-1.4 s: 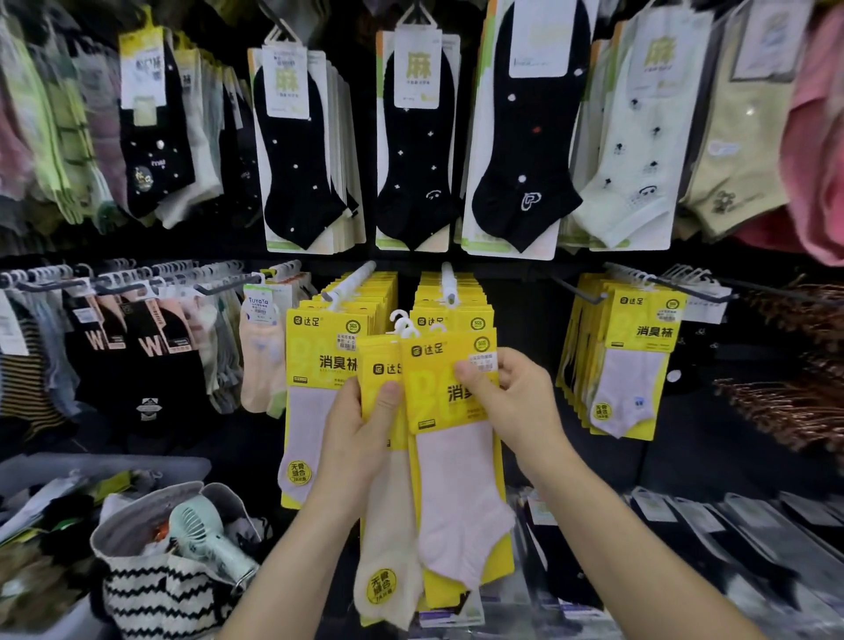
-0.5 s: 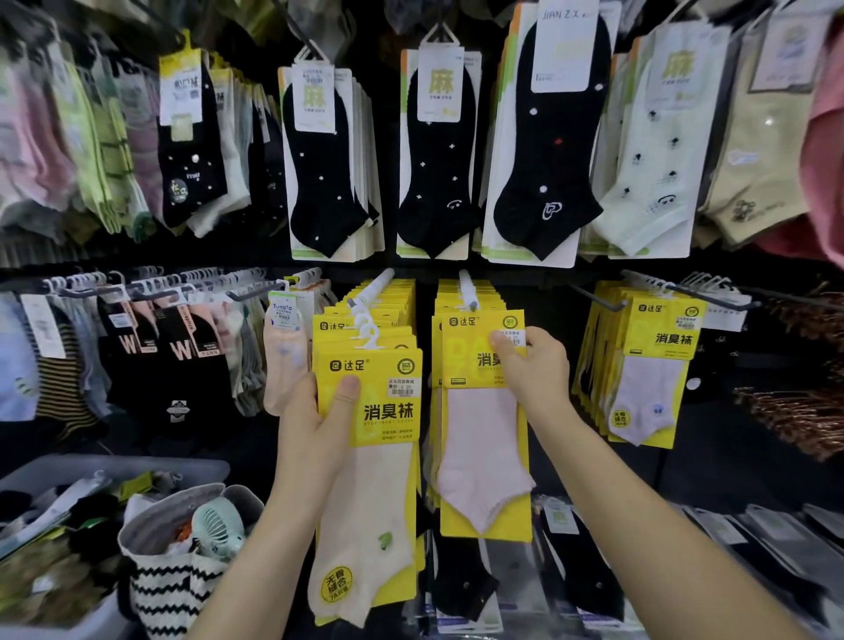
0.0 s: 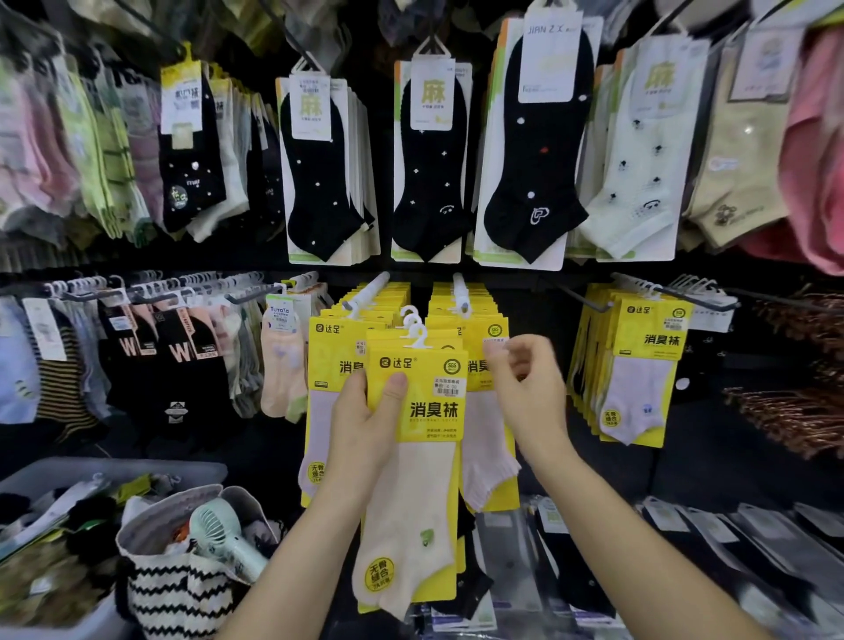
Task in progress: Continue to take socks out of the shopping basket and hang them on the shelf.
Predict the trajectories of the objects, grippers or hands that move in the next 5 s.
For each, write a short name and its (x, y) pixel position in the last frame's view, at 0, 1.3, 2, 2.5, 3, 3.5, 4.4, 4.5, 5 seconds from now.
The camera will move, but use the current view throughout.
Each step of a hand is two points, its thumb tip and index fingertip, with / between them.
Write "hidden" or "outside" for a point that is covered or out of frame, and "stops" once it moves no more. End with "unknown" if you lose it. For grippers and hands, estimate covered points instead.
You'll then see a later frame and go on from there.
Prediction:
cream socks on yellow card: (411, 478) (474, 424) hidden hidden hidden hidden hidden hidden hidden
black socks on yellow card: hidden (379, 470) (475, 450) (503, 449) hidden hidden hidden hidden hidden
grey socks on yellow card: hidden hidden (371, 445) (441, 448) (474, 454) (461, 417) stops
left hand: (401, 370)/(400, 368) (368, 374)/(372, 375) (336, 368)/(357, 369) (428, 363)/(432, 381) (447, 355)/(450, 377) (453, 335)/(437, 310) (417, 340)/(461, 346) (405, 320)/(442, 322) (423, 300)/(458, 308)
right hand: (468, 356)/(494, 352) (477, 355)/(502, 354) (488, 328)/(492, 347) (511, 321)/(516, 344) (483, 335)/(493, 361) (473, 346)/(496, 309) (477, 361)/(465, 352) (510, 333)/(481, 336) (507, 314)/(474, 327)

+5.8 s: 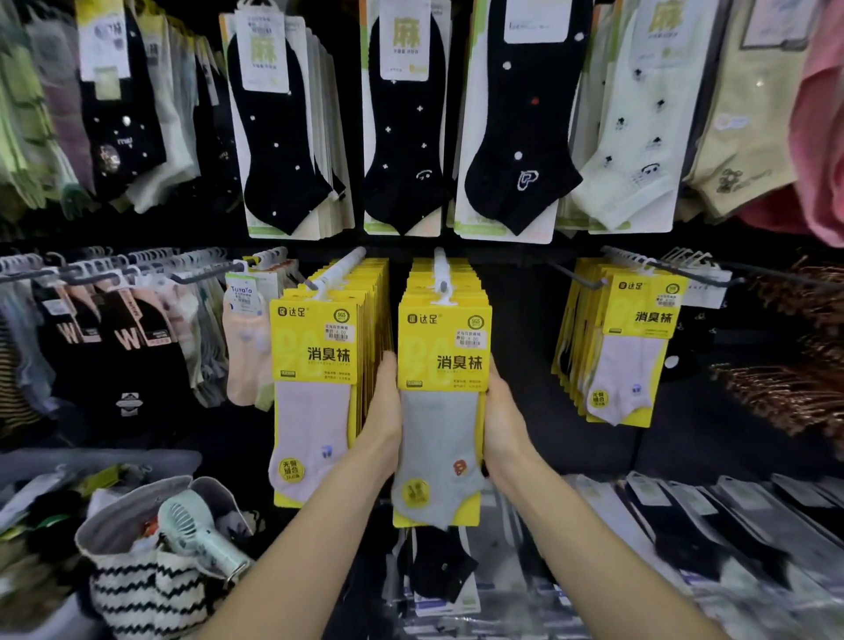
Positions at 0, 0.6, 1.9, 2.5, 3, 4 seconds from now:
left hand: (392, 348)/(443, 359) (376, 630)/(395, 616) outside outside outside outside
right hand: (476, 352)/(453, 358) outside/(527, 635) outside outside outside outside

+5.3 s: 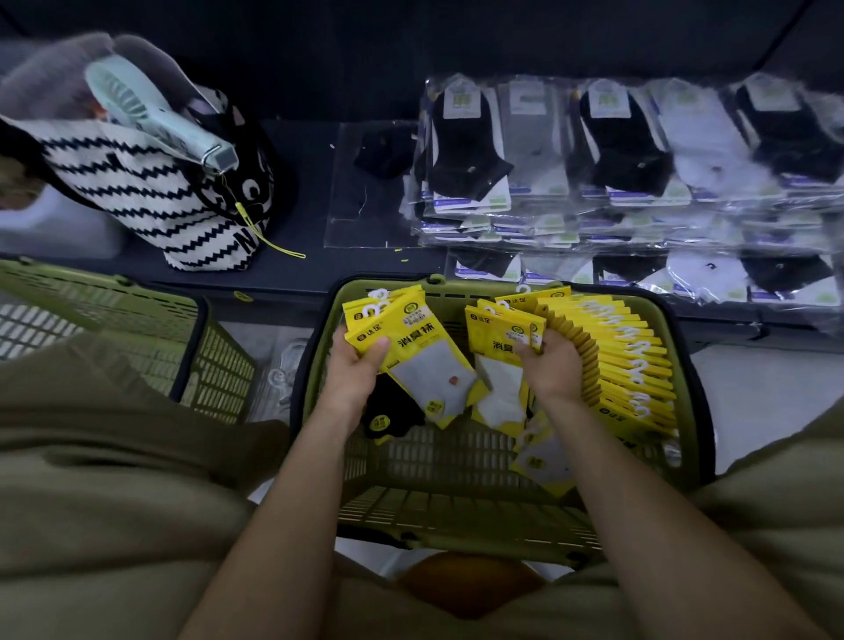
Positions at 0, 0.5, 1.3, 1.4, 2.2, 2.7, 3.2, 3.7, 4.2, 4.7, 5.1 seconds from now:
white socks on yellow card: (502, 369) (487, 383) (486, 408) (488, 396) (460, 401) (459, 397) (453, 397) (509, 305) outside hidden hidden
black socks on yellow card: (389, 402) (386, 388) (432, 449) (427, 415) hidden hidden hidden hidden hidden hidden hidden
left hand: (385, 337)/(372, 320) (398, 328)/(389, 312) (454, 395)/(458, 361) (437, 379)/(442, 353) (443, 343)/(446, 328) (472, 406)/(441, 357) (455, 388)/(432, 343) (525, 206)/(486, 154) outside unknown
right hand: (518, 339)/(525, 345) (503, 351)/(510, 353) (519, 358)/(514, 344) (526, 353)/(520, 340) (482, 362)/(488, 337) (452, 406)/(480, 352) (464, 386)/(473, 354) (580, 206)/(556, 180) outside unknown

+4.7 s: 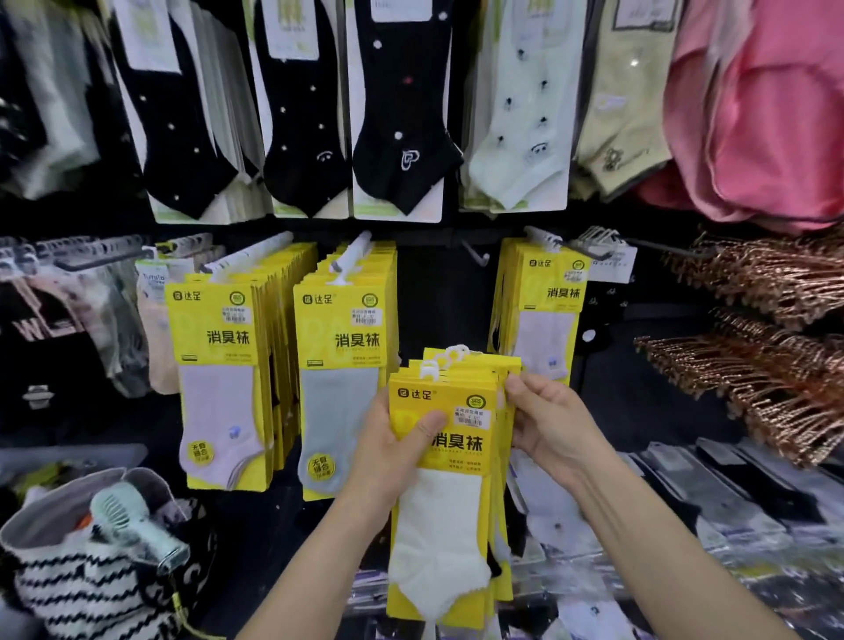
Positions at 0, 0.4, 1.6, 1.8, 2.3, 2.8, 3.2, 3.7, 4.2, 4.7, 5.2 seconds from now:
lilac socks on yellow card: hidden hidden (491, 341) (482, 277) (482, 277) (482, 277) hidden hidden hidden hidden hidden
white socks on yellow card: (443, 499) (456, 479) (427, 453) (425, 440) (474, 423) (500, 402) (485, 372) (506, 376) (506, 376) hidden hidden
black socks on yellow card: hidden hidden hidden hidden hidden (412, 372) (387, 451) (403, 451) (441, 455) (489, 390) (484, 374)
grey socks on yellow card: hidden hidden hidden hidden hidden hidden hidden hidden hidden (432, 434) (396, 426)
left hand: (443, 412)/(425, 380) (462, 404)/(440, 381) (421, 361)/(394, 337) (421, 345)/(395, 325) (448, 355)/(426, 330) (420, 345)/(417, 336) (353, 359)/(353, 343) (371, 347)/(375, 336) (414, 341)/(412, 332) (407, 325)/(416, 320) (351, 332)/(363, 322)
right hand: (499, 375)/(488, 389) (478, 338)/(475, 341) (496, 235)/(496, 240) (452, 328)/(494, 322) (482, 325)/(490, 310) (501, 266)/(500, 270) (482, 250)/(481, 250) (491, 244)/(503, 256) (453, 320)/(457, 312) (497, 250)/(492, 253) (484, 252)/(480, 256)

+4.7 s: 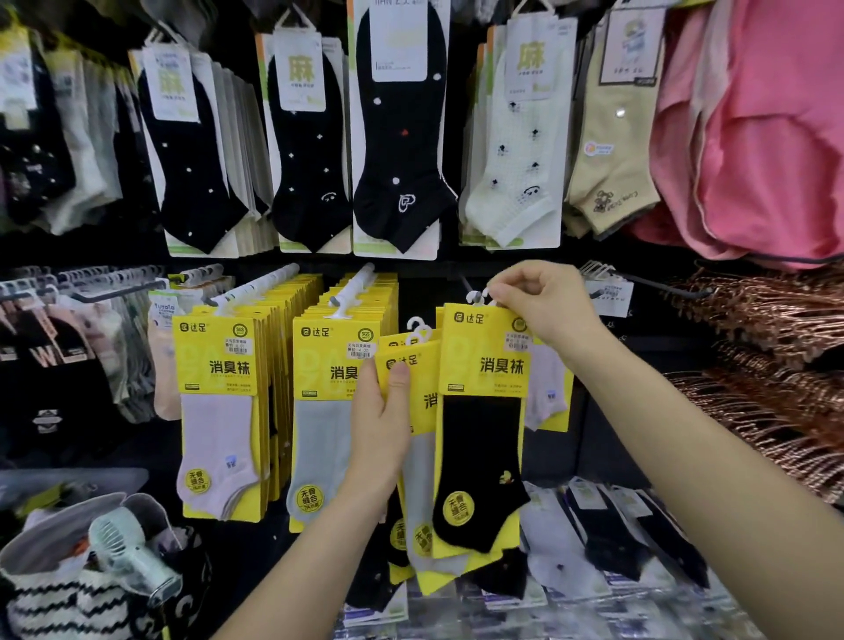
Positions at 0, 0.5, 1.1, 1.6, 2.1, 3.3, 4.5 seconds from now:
black socks on yellow card: (481, 425) (478, 408) hidden hidden hidden hidden hidden
grey socks on yellow card: (422, 468) (387, 460) (467, 455) (494, 414) (477, 399) hidden hidden
black socks on yellow card: hidden hidden (413, 497) (399, 460) (396, 466) (480, 408) hidden
black socks on yellow card: hidden hidden hidden hidden hidden (398, 452) (478, 404)
left hand: (400, 359)/(409, 355) (346, 365)/(358, 356) (429, 356)/(432, 346) (368, 359)/(376, 348) (370, 363)/(378, 351) (373, 361)/(384, 361) (458, 411)/(445, 373)
right hand: (489, 287)/(485, 290) (478, 288)/(474, 292) (469, 340)/(494, 330) (501, 302)/(509, 304) (493, 307)/(513, 299) (490, 310)/(502, 316) (495, 317)/(499, 340)

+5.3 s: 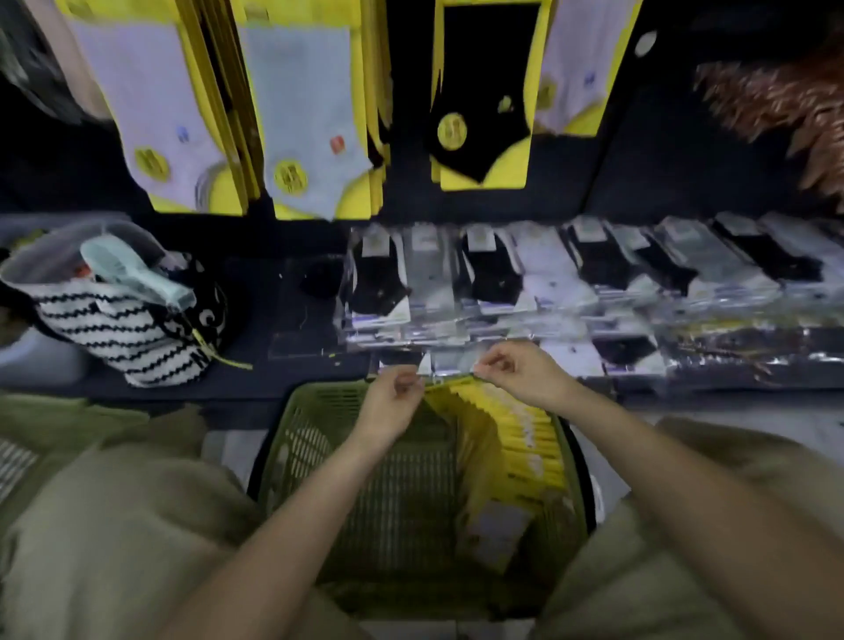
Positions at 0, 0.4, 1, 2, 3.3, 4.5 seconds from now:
lilac socks on yellow card: (498, 525) (498, 525) (495, 518) (446, 398) (508, 32) outside
bunch of yellow sock packs, grey pair in front: hidden hidden hidden (444, 297) (381, 109) (467, 116)
left hand: (418, 390)/(414, 379) (443, 458)/(438, 443) (488, 469)/(480, 428) (459, 354)/(432, 328) outside outside
right hand: (473, 373)/(480, 377) (534, 467)/(540, 444) (514, 488)/(523, 440) (460, 323)/(489, 309) outside outside

